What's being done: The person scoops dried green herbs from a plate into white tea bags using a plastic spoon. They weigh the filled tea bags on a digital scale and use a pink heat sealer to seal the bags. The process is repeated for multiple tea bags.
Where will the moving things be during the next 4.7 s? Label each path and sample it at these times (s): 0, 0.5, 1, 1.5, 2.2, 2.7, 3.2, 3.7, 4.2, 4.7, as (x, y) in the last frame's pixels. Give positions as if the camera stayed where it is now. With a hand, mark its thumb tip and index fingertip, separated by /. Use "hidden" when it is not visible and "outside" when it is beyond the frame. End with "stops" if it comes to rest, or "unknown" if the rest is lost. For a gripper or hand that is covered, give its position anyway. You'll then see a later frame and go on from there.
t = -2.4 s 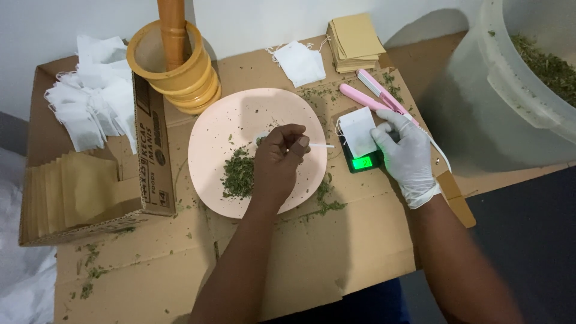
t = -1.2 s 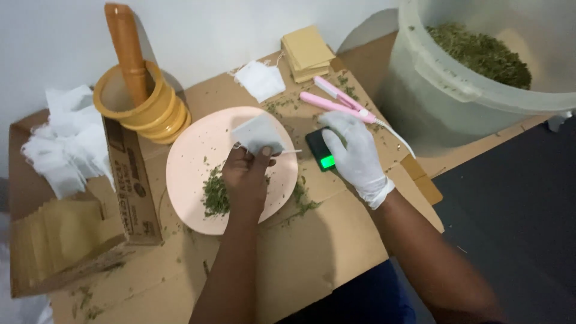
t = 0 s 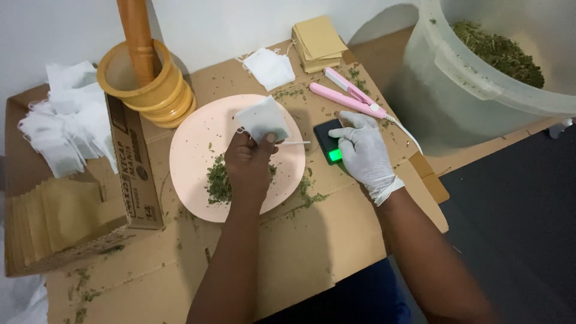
white filled tea bag: (264, 121) (263, 120) (264, 120) (265, 121) (270, 122) (276, 123) (276, 123) (295, 129) (321, 115) (336, 119)
left hand: (265, 140)/(264, 131) (266, 139)/(263, 129) (271, 137)/(267, 128) (271, 139)/(268, 128) (272, 140)/(269, 128) (278, 142)/(276, 133) (277, 142)/(275, 133) (298, 149)/(295, 134) (289, 141)/(282, 125) (284, 140)/(281, 127)
right hand: (343, 140)/(331, 134) (343, 141)/(331, 134) (342, 141)/(331, 134) (350, 143)/(344, 114) (350, 145)/(341, 116) (354, 124)/(352, 102) (350, 130)/(348, 110) (314, 141)/(314, 117) (326, 122)/(325, 92) (351, 127)/(333, 105)

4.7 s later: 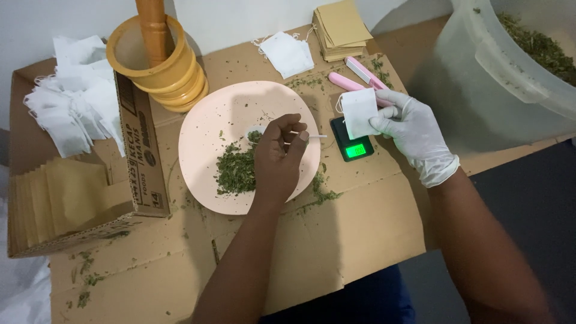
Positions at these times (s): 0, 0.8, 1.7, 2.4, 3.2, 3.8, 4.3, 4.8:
right hand: (374, 122)/(357, 98) (359, 126)/(367, 94) (388, 108)/(385, 94) stops

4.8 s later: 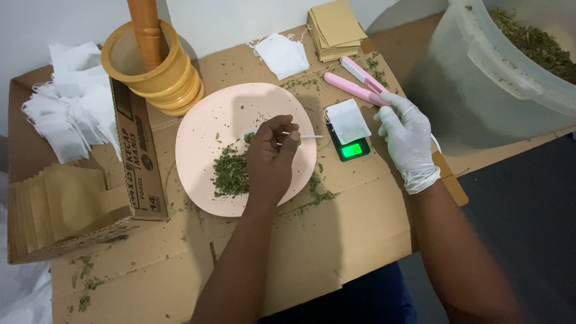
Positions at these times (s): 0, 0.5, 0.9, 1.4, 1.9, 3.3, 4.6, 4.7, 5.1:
white filled tea bag: (348, 121) (348, 121) (348, 121) (334, 112) (213, 121) (192, 137) (208, 142) (208, 141) (223, 146)
white plastic spoon: (284, 136) (284, 136) (284, 136) (284, 136) hidden (266, 131) (268, 150) (266, 149) (273, 132)
left hand: (292, 133)/(291, 119) (290, 134)/(290, 119) (292, 132)/(290, 119) (294, 132)/(287, 113) (215, 131)/(206, 124) (178, 138)/(173, 126) (192, 141)/(197, 140) (194, 142)/(199, 140) (212, 146)/(214, 148)
right hand: (384, 108)/(380, 93) (367, 115)/(368, 99) (364, 120)/(366, 98) (351, 111)/(360, 83) (240, 125)/(239, 94) (283, 134)/(278, 127) (282, 150)/(278, 145) (282, 150)/(277, 145) (291, 135)/(285, 126)

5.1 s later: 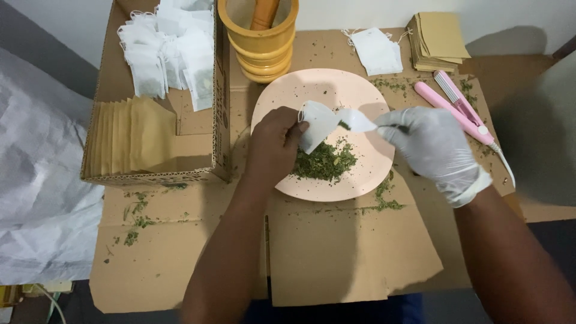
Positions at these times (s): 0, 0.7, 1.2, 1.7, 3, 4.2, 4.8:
white filled tea bag: (317, 125) (326, 133) (325, 133) (326, 133) (317, 115) (338, 125) (334, 134)
white plastic spoon: (372, 126) (371, 110) (367, 111) (367, 111) (344, 131) hidden hidden
left hand: (304, 122)/(302, 125) (310, 129)/(309, 136) (310, 131)/(309, 137) (312, 130)/(310, 138) (303, 116)/(301, 107) (309, 111)/(320, 117) (330, 129)/(318, 128)
right hand: (382, 134)/(379, 123) (379, 116)/(378, 106) (377, 116)/(373, 103) (376, 118)/(374, 104) (351, 132)/(352, 120) (347, 127)/(347, 122) (338, 137)/(339, 130)

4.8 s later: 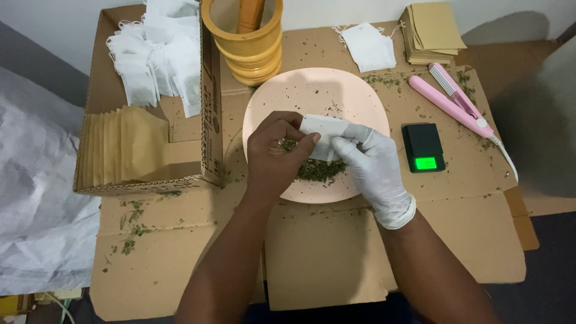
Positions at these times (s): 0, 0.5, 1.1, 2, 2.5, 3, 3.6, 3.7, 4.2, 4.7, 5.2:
white filled tea bag: (323, 137) (328, 135) (329, 136) (326, 140) (317, 132) (313, 131) (313, 131) (313, 130) (311, 131) (311, 131) (317, 131)
left hand: (317, 133)/(306, 131) (306, 126)/(304, 120) (318, 132)/(315, 123) (320, 139)/(315, 123) (313, 130)/(310, 131) (300, 131)/(304, 131) (306, 130)/(306, 130) (308, 129)/(307, 128) (302, 129)/(303, 128) (303, 130)/(304, 132) (313, 129)/(312, 128)
right hand: (328, 139)/(329, 132) (335, 137)/(335, 132) (337, 139)/(337, 133) (338, 141)/(336, 134) (386, 125)/(374, 113) (458, 138)/(438, 129) (449, 138)/(427, 135) (447, 138)/(426, 136) (448, 138)/(427, 136) (445, 137)/(426, 137) (472, 130)/(464, 120)

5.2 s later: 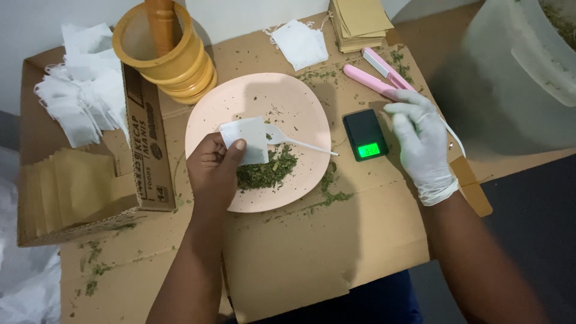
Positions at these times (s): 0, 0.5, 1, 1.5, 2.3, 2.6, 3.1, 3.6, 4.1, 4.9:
white filled tea bag: (246, 140) (245, 141) (245, 140) (245, 140) (246, 142) (247, 141) (248, 142) (248, 141) (251, 138) (370, 112)
right hand: (396, 112)/(386, 103) (387, 138)/(380, 105) (385, 135)/(375, 109) (384, 138)/(372, 112) (387, 132)/(382, 103) (386, 128)/(381, 102) (368, 117)/(364, 95) (263, 146)/(262, 128) (264, 147)/(262, 131) (385, 121)/(361, 118)

